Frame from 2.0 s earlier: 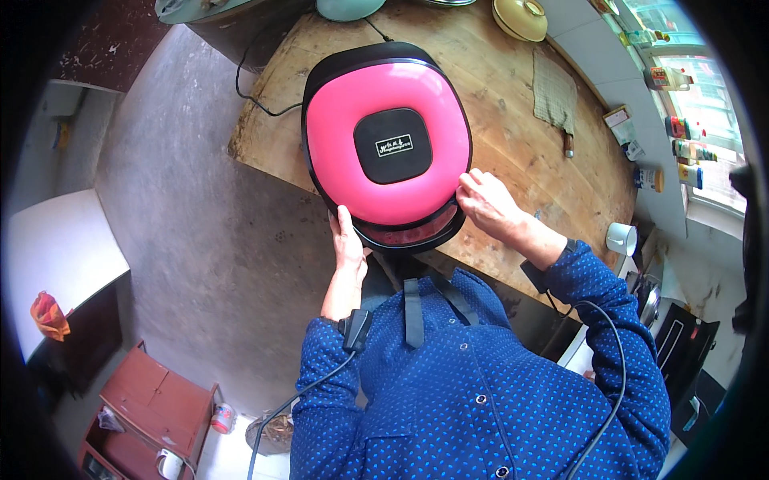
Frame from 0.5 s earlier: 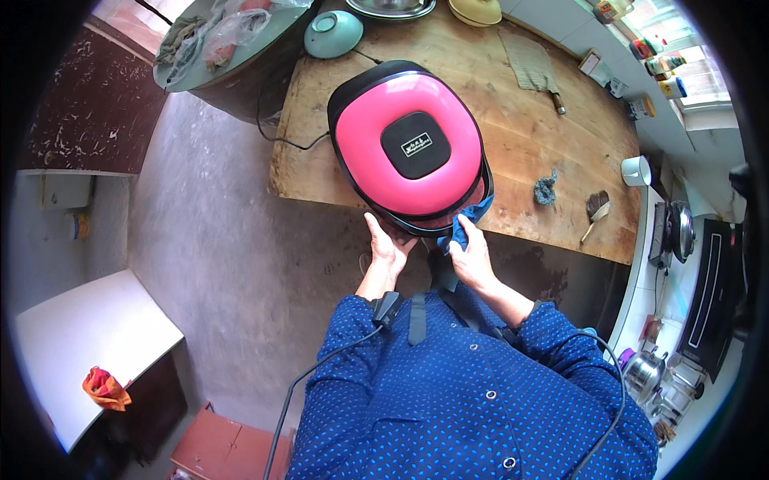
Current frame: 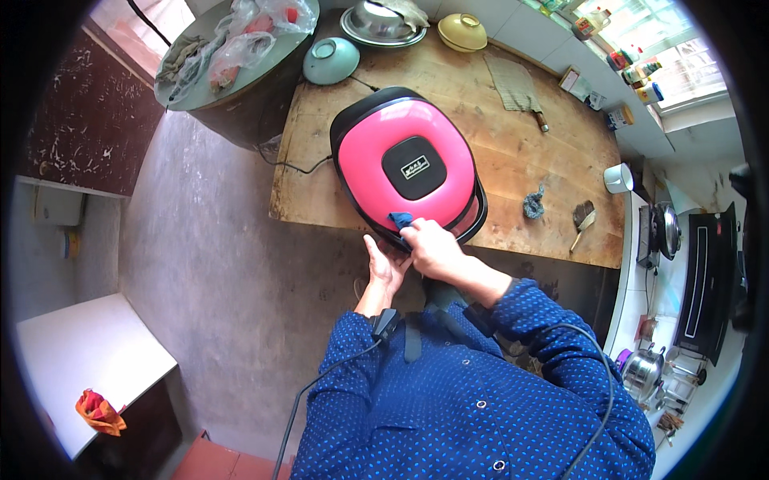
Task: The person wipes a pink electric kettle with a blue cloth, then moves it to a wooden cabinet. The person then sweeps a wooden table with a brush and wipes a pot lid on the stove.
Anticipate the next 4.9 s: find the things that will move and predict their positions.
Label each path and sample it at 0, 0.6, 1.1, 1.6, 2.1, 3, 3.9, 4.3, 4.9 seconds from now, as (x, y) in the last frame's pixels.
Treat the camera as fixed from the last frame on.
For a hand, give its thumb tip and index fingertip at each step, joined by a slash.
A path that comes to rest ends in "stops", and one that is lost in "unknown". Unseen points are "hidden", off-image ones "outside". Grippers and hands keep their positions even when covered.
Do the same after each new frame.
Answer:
pink and black electric cooker: (408, 167) (406, 171) (406, 173) (418, 189) (338, 296) (192, 471) outside outside outside
blue cloth: (402, 223) (447, 229) (479, 214) hidden hidden hidden hidden outside outside
left hand: (364, 236)/(394, 230) (382, 237)/(390, 238) (406, 236)/(386, 231) (425, 262)/(401, 254) (374, 369)/(349, 355) (239, 477)/(235, 473) outside outside outside
right hand: (410, 252)/(406, 238) (472, 245)/(465, 235) (467, 209)/(465, 206) (487, 227)/(483, 223) (434, 311)/(421, 305) (186, 440)/(186, 436) outside outside outside

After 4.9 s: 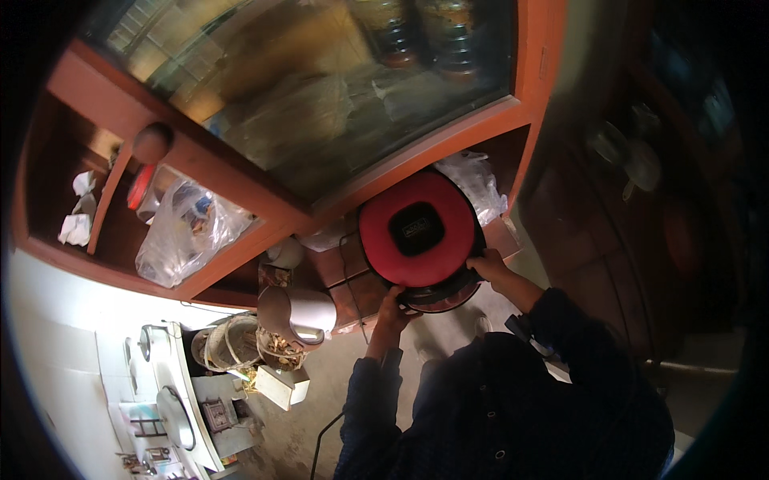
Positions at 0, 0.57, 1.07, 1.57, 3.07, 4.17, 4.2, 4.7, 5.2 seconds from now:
blue cloth: (483, 291) (476, 269) (511, 321) (470, 399) (412, 295) (446, 333) (441, 343) (364, 371) (366, 362)
left hand: (400, 286)/(407, 285) (404, 277)/(411, 276) (385, 294)/(389, 296) (468, 407)/(481, 393) (415, 298)/(411, 281) (446, 328)/(445, 322) (439, 332)/(438, 327) (364, 350)/(364, 356) (372, 346)/(370, 352)
right hand: (467, 265)/(469, 265) (473, 257)/(474, 259) (524, 310)/(516, 317) (472, 410)/(473, 397) (469, 406)/(464, 407) (499, 372)/(497, 373) (493, 366)/(492, 366) (407, 293)/(412, 294) (412, 289)/(419, 293)

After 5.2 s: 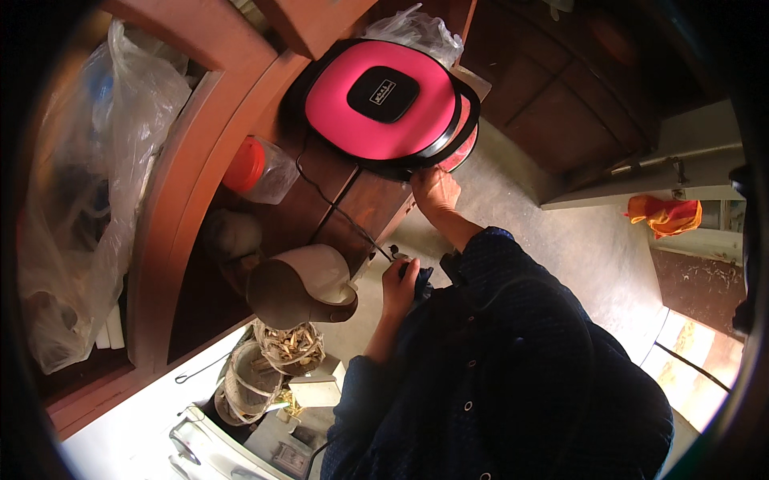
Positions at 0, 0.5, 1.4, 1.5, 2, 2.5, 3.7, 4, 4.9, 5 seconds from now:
blue cloth: (419, 282) hidden hidden hidden hidden hidden (466, 121) (454, 154) (455, 145) (461, 167)
left hand: (415, 260)/(414, 269) (414, 204)/(404, 173) (412, 213)/(413, 174) (411, 212)/(410, 173) (409, 212)/(408, 174) (408, 207)/(408, 170) (451, 149)/(440, 124) (450, 145)/(437, 128) (446, 143)/(429, 132) (447, 144)/(430, 131)
right hand: (417, 172)/(424, 174) (425, 170)/(428, 170) (452, 208)/(452, 199) (471, 222)/(470, 216) (522, 274)/(522, 272) (518, 280)/(518, 279) (464, 139)/(468, 128) (459, 180)/(455, 163) (454, 166)/(458, 161) (463, 170)/(466, 158)

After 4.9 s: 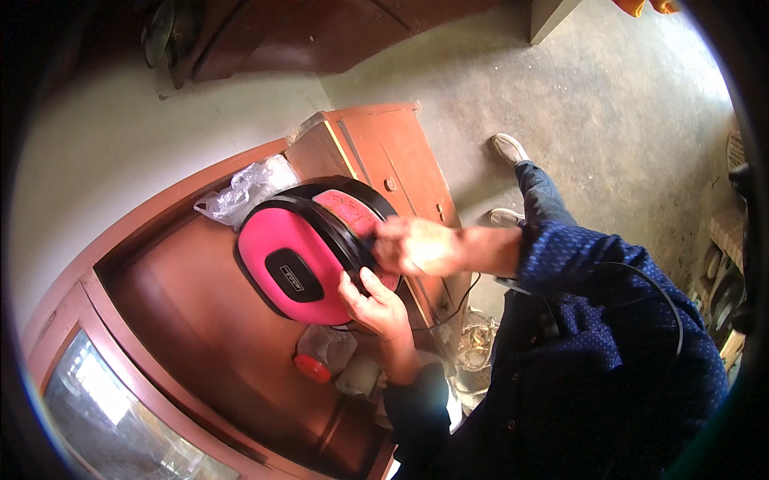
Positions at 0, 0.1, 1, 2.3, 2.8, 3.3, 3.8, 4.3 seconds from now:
blue cloth: (373, 245) (397, 270) (377, 203) (405, 251) (424, 236) (380, 296) (398, 283) (398, 294)
left hand: (363, 269)/(345, 269) (364, 269)/(345, 269) (370, 276)/(352, 277) (352, 295)/(339, 281) (444, 345)/(437, 335) (507, 387)/(507, 379) (521, 384)/(520, 376) (523, 371)/(522, 365)
right hand: (396, 262)/(392, 254) (404, 263)/(390, 255) (389, 212)/(381, 207) (420, 249)/(403, 240) (421, 238)/(418, 225) (375, 284)/(375, 277) (383, 279)/(374, 268) (391, 292)/(379, 291)

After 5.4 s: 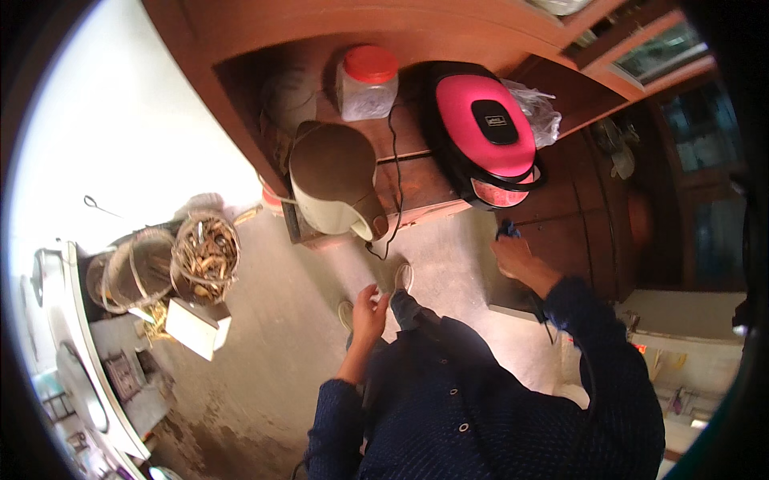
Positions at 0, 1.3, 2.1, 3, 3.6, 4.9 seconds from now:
blue cloth: (507, 232) (385, 146) (446, 208) (499, 310) (539, 305) (566, 274)
black power cord: (399, 186) (406, 182) (422, 164) (472, 225) (530, 200) (491, 91)
left hand: (384, 295)/(374, 286) (414, 225)/(414, 228) (435, 211)/(442, 220) (449, 164)/(461, 177) (498, 173)/(493, 171) (524, 111)/(522, 114)
right hand: (499, 257)/(498, 253) (389, 120)/(384, 126) (450, 209)/(443, 207) (503, 305)/(494, 313) (544, 302)/(542, 301) (573, 274)/(565, 272)

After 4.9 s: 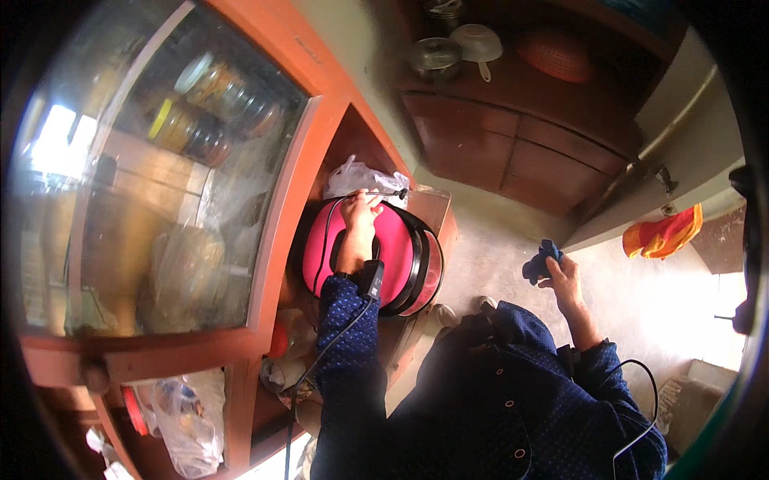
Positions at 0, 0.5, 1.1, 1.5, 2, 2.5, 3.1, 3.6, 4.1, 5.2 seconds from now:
blue cloth: (542, 263) (546, 281) (438, 262) (388, 264) (384, 259) (362, 246) (461, 285) (502, 307) (494, 310) (440, 260)
black power cord: (329, 218) (329, 229) (376, 315) (384, 324) (365, 347) (324, 261) (331, 285) (337, 272) (360, 257) (366, 260)
left hand: (362, 189)/(366, 190) (374, 192)/(382, 194) (424, 262)/(418, 251) (413, 276)/(363, 263) (411, 321)/(390, 295) (326, 263)/(308, 245) (307, 258)/(295, 256) (325, 215)/(311, 214) (324, 209)/(313, 204) (412, 299)/(406, 295)
right hand: (548, 257)/(541, 259) (552, 272)/(547, 274) (425, 239)/(423, 256) (375, 268)/(373, 262) (374, 261)/(373, 258) (358, 230)/(355, 236) (465, 266)/(458, 269) (515, 288)/(503, 291) (502, 298)/(492, 298) (435, 276)/(435, 270)

